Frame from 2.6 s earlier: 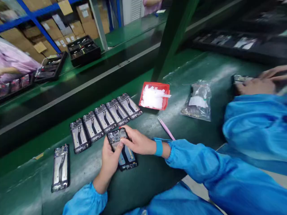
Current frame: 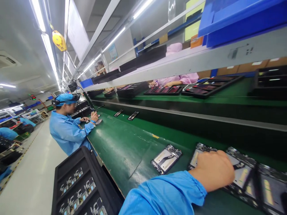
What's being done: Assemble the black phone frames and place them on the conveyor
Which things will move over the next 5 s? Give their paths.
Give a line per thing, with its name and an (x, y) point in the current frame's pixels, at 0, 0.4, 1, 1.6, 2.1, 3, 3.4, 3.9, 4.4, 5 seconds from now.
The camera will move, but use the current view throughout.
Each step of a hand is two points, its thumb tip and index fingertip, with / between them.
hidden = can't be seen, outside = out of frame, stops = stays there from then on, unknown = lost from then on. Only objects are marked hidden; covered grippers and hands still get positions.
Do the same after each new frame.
black phone frame: (234, 170) (235, 168) (239, 158) stops
black phone frame: (166, 159) (166, 159) (164, 151) (232, 177) outside outside outside outside outside outside
left hand: (225, 164)/(219, 155) (217, 155)/(215, 152) (173, 149)/(169, 133) (242, 163)/(206, 131) outside outside/(278, 201) outside/(271, 204) outside/(259, 180) outside outside

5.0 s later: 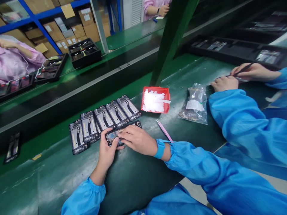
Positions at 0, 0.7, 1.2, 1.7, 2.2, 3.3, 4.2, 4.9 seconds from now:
black phone frame: (122, 134) (123, 135) (122, 135) (114, 134) (115, 130) (116, 133) (121, 137) (121, 148)
left hand: (119, 138)/(111, 129) (120, 139)/(115, 132) (118, 137)/(113, 131) (110, 134)/(105, 130) (109, 133)/(104, 130) (114, 137)/(106, 133) (113, 136)/(109, 126) (122, 141)/(115, 133)
right hand: (122, 138)/(118, 136) (122, 138)/(118, 136) (122, 139)/(117, 136) (127, 131)/(121, 127) (129, 123)/(125, 116) (116, 135)/(122, 117) (124, 135)/(122, 130) (121, 140)/(117, 134)

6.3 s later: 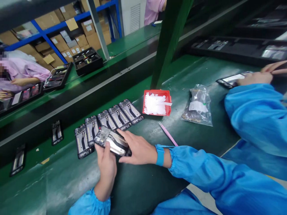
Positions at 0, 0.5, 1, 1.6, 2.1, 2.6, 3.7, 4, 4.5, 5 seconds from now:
black phone frame: (113, 142) (120, 104) (126, 109) (129, 108) stops
black phone frame: (57, 133) (57, 133) (57, 133) (59, 131) (119, 141) (111, 133) (109, 139) (121, 134) (119, 135) (118, 139)
left hand: (107, 139)/(100, 130) (113, 143)/(111, 134) (120, 146)/(120, 138) (66, 133)/(52, 130) (116, 142)/(116, 140) (112, 141)/(110, 144) (107, 139)/(109, 139) unknown
right hand: (120, 160)/(117, 130) (120, 117)/(123, 100) (126, 115)/(130, 106) (118, 160)/(112, 156) (126, 138)/(127, 139) (121, 145)/(120, 142) (119, 143)/(116, 139) (123, 127)/(124, 128) (117, 140)/(117, 134) (120, 141)/(121, 137)

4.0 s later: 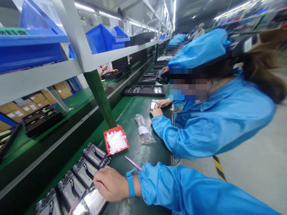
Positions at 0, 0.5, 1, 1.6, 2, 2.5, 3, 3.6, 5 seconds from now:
black phone frame: (91, 202) (90, 205) (90, 211) (95, 206) (95, 206) (89, 212) (89, 207) (90, 208) outside
right hand: (93, 188)/(95, 188) outside/(89, 204) (93, 213)/(95, 205) (96, 210)/(98, 210) (95, 212)/(97, 210) (94, 210)/(90, 209) (106, 180)/(96, 176) (98, 193)/(95, 174) (102, 207)/(97, 200)

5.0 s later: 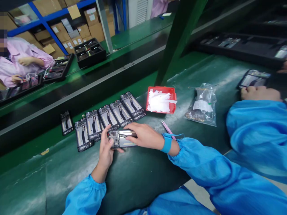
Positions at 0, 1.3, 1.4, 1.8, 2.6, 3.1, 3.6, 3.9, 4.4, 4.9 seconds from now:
black phone frame: (122, 138) (124, 149) (124, 150) (75, 147) (72, 147) stops
black phone frame: (67, 122) (67, 122) (67, 122) (67, 122) (78, 112) (92, 120) (117, 133) (111, 133) (114, 131) (113, 133)
left hand: (114, 137)/(112, 127) (122, 141)/(116, 136) (122, 141)/(117, 136) (69, 136)/(63, 130) (79, 110)/(73, 114) unknown
right hand: (127, 137)/(124, 131) (123, 142)/(124, 141) (123, 142)/(125, 141) (119, 138)/(117, 136) (115, 140)/(117, 143) (116, 139)/(116, 143) (125, 135)/(126, 134) (122, 141)/(125, 142) (127, 130)/(128, 133) (134, 131)/(123, 128)

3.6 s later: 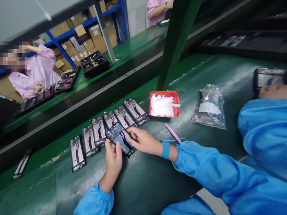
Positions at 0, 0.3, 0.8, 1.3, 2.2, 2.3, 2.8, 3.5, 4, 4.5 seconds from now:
black phone frame: (121, 139) (117, 138) (118, 138) (118, 139) (129, 138) (129, 139) (129, 141) (128, 140) (125, 136) (124, 138)
left hand: (121, 143)/(116, 141) (118, 144)/(115, 148) (118, 140)/(113, 145) (116, 139)/(111, 136) (125, 143)/(118, 135) (126, 144)/(119, 135) (127, 145)/(122, 137) (125, 143)/(119, 137) (118, 139)/(113, 135) (119, 141)/(112, 137)
right hand: (130, 141)/(131, 139) (127, 147)/(130, 147) (132, 136)/(132, 138) (138, 136)/(127, 133) (129, 144)/(126, 141) (129, 144)/(126, 142) (129, 142)/(128, 141) (128, 143)/(125, 141) (139, 130)/(134, 121) (135, 131)/(133, 122)

